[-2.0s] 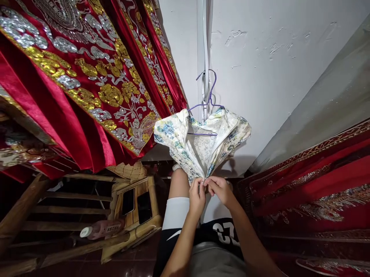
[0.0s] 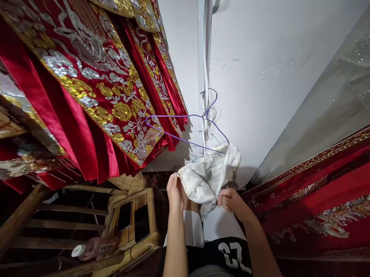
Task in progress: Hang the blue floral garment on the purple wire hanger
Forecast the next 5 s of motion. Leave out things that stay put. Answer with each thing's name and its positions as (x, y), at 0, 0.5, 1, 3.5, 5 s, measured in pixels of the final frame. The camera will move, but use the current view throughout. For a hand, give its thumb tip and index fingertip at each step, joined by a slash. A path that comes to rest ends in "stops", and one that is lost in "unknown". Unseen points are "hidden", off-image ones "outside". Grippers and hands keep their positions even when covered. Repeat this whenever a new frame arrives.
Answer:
blue floral garment: (208, 175) (210, 199) (201, 188) (219, 165) (199, 157)
purple wire hanger: (195, 129) (195, 129) (195, 129) (212, 122) hidden
left hand: (177, 172)/(178, 175) (211, 186)/(215, 188) (188, 195)/(184, 201) (170, 143)/(171, 145) unknown
right hand: (215, 197)/(220, 206) (216, 174)/(197, 182) (205, 168)/(208, 167) (285, 140)/(259, 139) (226, 208)/(218, 217)

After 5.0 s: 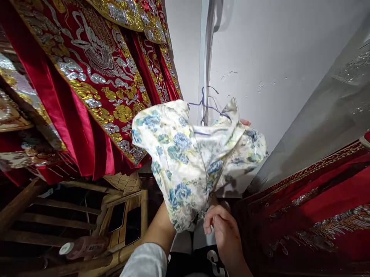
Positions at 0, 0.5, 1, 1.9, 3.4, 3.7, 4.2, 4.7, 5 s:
blue floral garment: (194, 162) (191, 175) (190, 170) (195, 162) (203, 162) (203, 171) (201, 198) (197, 195) (196, 213)
right hand: (215, 214)/(207, 223) (214, 191)/(213, 199) (202, 187)/(203, 201) (202, 163)/(202, 173) (201, 180)/(201, 188) (211, 189)/(212, 201) (207, 186)/(203, 195) unknown

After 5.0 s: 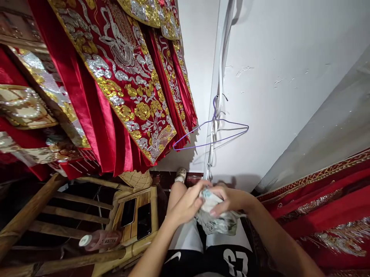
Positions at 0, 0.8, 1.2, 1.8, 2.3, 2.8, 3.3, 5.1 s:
blue floral garment: (214, 210) (203, 182) (215, 179) (210, 176) (221, 168) (216, 165) (210, 162) (206, 169)
purple wire hanger: (213, 132) (213, 132) (213, 132) (231, 137) (225, 128) (220, 126) (214, 123) hidden
left hand: (203, 201)/(212, 192) (170, 183)/(173, 185) (178, 162)/(185, 157) (191, 139)/(194, 142) (188, 133)/(190, 137) unknown
right hand: (212, 215)/(209, 207) (223, 153)/(219, 153) (237, 156)/(235, 159) (242, 162)/(244, 139) (259, 141)/(258, 137) unknown

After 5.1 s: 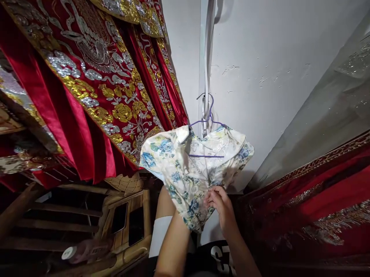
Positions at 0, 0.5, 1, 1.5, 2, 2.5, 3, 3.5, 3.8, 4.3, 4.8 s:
blue floral garment: (195, 171) (197, 169) (198, 168) (207, 159) (202, 155) (204, 148) (205, 153) (207, 166) (207, 184) (207, 202) (219, 199)
right hand: (211, 192)/(209, 194) (207, 182)/(206, 189) (210, 190)/(211, 197) (201, 194)/(204, 204) (213, 144)/(211, 154) (211, 145)/(210, 155) (209, 162)/(213, 171) (210, 191)/(212, 201) (209, 205)/(211, 214) (221, 189)/(217, 208) (221, 185)/(223, 184)

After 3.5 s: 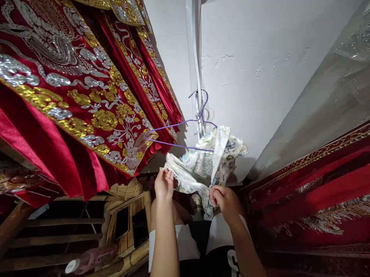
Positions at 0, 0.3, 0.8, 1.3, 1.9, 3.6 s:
blue floral garment: (205, 165) (207, 184) (208, 207) (220, 202) (200, 174) (207, 168)
purple wire hanger: (190, 133) (190, 133) (190, 133) (190, 133) (190, 133) (204, 126)
left hand: (163, 170)/(163, 172) (182, 181)/(184, 184) (238, 234)/(243, 232) (209, 194)/(203, 201) (174, 173)/(169, 177) (167, 136)/(169, 138)
right hand: (211, 192)/(213, 203) (210, 205)/(213, 214) (221, 191)/(219, 209) (221, 190)/(223, 188) (223, 146)/(228, 148) (259, 139)/(247, 141)

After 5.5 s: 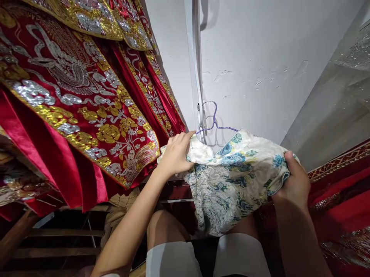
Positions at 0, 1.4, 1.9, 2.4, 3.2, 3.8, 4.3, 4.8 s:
blue floral garment: (227, 177) (161, 200) (200, 192) (195, 179) (206, 167) (196, 178) (197, 189) (197, 178)
purple wire hanger: (216, 132) hidden hidden (199, 144) stops
right hand: (284, 151)/(280, 155) (235, 239)/(221, 214) (222, 209)/(220, 215) (205, 210)/(204, 229) (210, 219)/(207, 225) (209, 146)/(204, 154) (201, 156)/(201, 165) (208, 199)/(207, 207)

